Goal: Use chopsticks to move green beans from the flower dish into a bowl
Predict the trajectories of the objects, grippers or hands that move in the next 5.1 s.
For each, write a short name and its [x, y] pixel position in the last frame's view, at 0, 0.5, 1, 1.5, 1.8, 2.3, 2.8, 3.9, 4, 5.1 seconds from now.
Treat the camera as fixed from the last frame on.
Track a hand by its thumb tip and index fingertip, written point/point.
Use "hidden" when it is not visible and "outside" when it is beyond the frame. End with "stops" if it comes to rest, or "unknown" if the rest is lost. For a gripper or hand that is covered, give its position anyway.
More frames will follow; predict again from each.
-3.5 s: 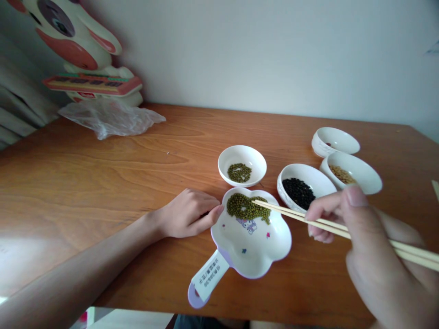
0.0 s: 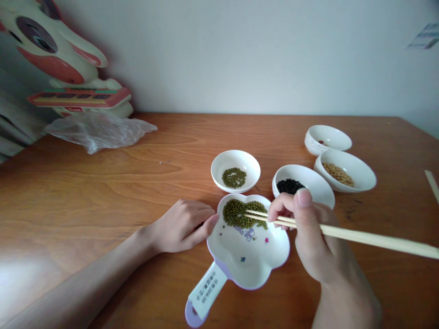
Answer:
right hand: [295, 196]/[277, 230] [290, 199]/[275, 230] [291, 195]/[275, 229] [299, 195]/[277, 230] [298, 196]/[278, 231] [297, 196]/[276, 229] [300, 195]/[275, 229] [378, 197]/[292, 220] [334, 199]/[281, 233] [306, 195]/[276, 230]

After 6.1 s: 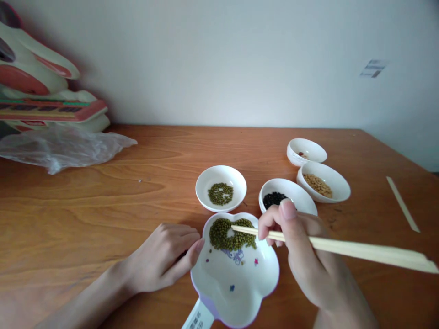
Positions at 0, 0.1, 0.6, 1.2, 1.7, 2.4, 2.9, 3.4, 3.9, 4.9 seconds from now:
pair of wooden chopsticks: [328, 245] [315, 241] [310, 249] [303, 246] [299, 245] [312, 237] [326, 249] [308, 251] [304, 248] [311, 251]
right hand: [282, 209]/[267, 248] [268, 206]/[258, 241] [294, 215]/[267, 254] [275, 211]/[264, 250] [280, 211]/[264, 252] [371, 215]/[283, 233] [366, 223]/[306, 252] [290, 214]/[271, 256] [276, 211]/[262, 249] [299, 211]/[268, 252]

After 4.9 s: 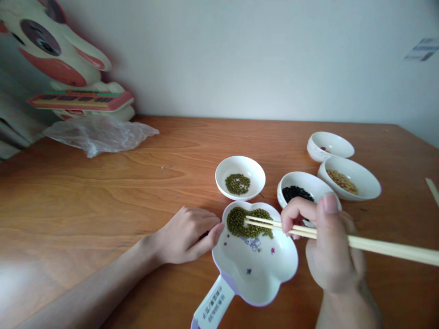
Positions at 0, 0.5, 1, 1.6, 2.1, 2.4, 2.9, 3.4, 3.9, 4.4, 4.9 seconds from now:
pair of wooden chopsticks: [343, 240] [350, 227] [371, 236] [346, 242] [336, 241] [328, 237] [328, 241] [320, 239] [324, 238] [320, 235] [323, 241]
left hand: [221, 230]/[208, 242] [212, 198]/[198, 226] [219, 192]/[204, 213] [224, 226]/[213, 235] stops
right hand: [333, 199]/[291, 240] [384, 185]/[303, 214] [347, 193]/[303, 233] [303, 201]/[283, 234] [303, 203]/[281, 240] [295, 200]/[276, 236] [295, 201]/[273, 237] [288, 201]/[269, 237] stops

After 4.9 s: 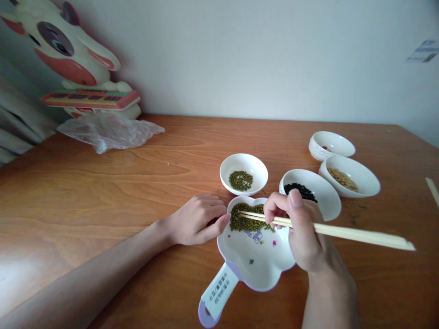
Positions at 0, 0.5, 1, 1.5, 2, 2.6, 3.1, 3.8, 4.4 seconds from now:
pair of wooden chopsticks: [322, 229] [322, 229] [325, 228] [347, 225] [361, 236] [333, 231] [315, 229] [325, 225] [322, 223]
right hand: [291, 193]/[274, 228] [289, 193]/[273, 228] [295, 193]/[274, 229] [379, 188]/[299, 205] [356, 196]/[306, 233] [299, 195]/[275, 233] [285, 197]/[271, 239] [295, 191]/[277, 225] [290, 190]/[274, 224]

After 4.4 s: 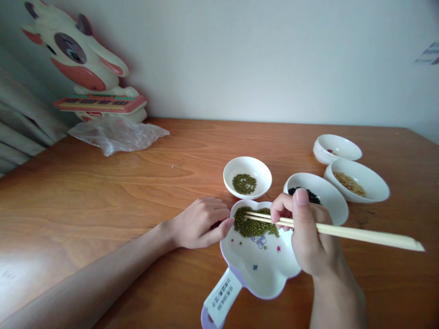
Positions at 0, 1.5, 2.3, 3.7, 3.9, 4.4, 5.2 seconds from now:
pair of wooden chopsticks: [329, 229] [332, 234] [326, 231] [326, 273] [332, 283] [348, 304] [358, 323]
right hand: [295, 194]/[279, 229] [298, 197]/[277, 231] [297, 195]/[275, 231] [350, 267]/[317, 274] [340, 262]/[309, 273] [345, 269]/[312, 272] [375, 292]/[311, 276]

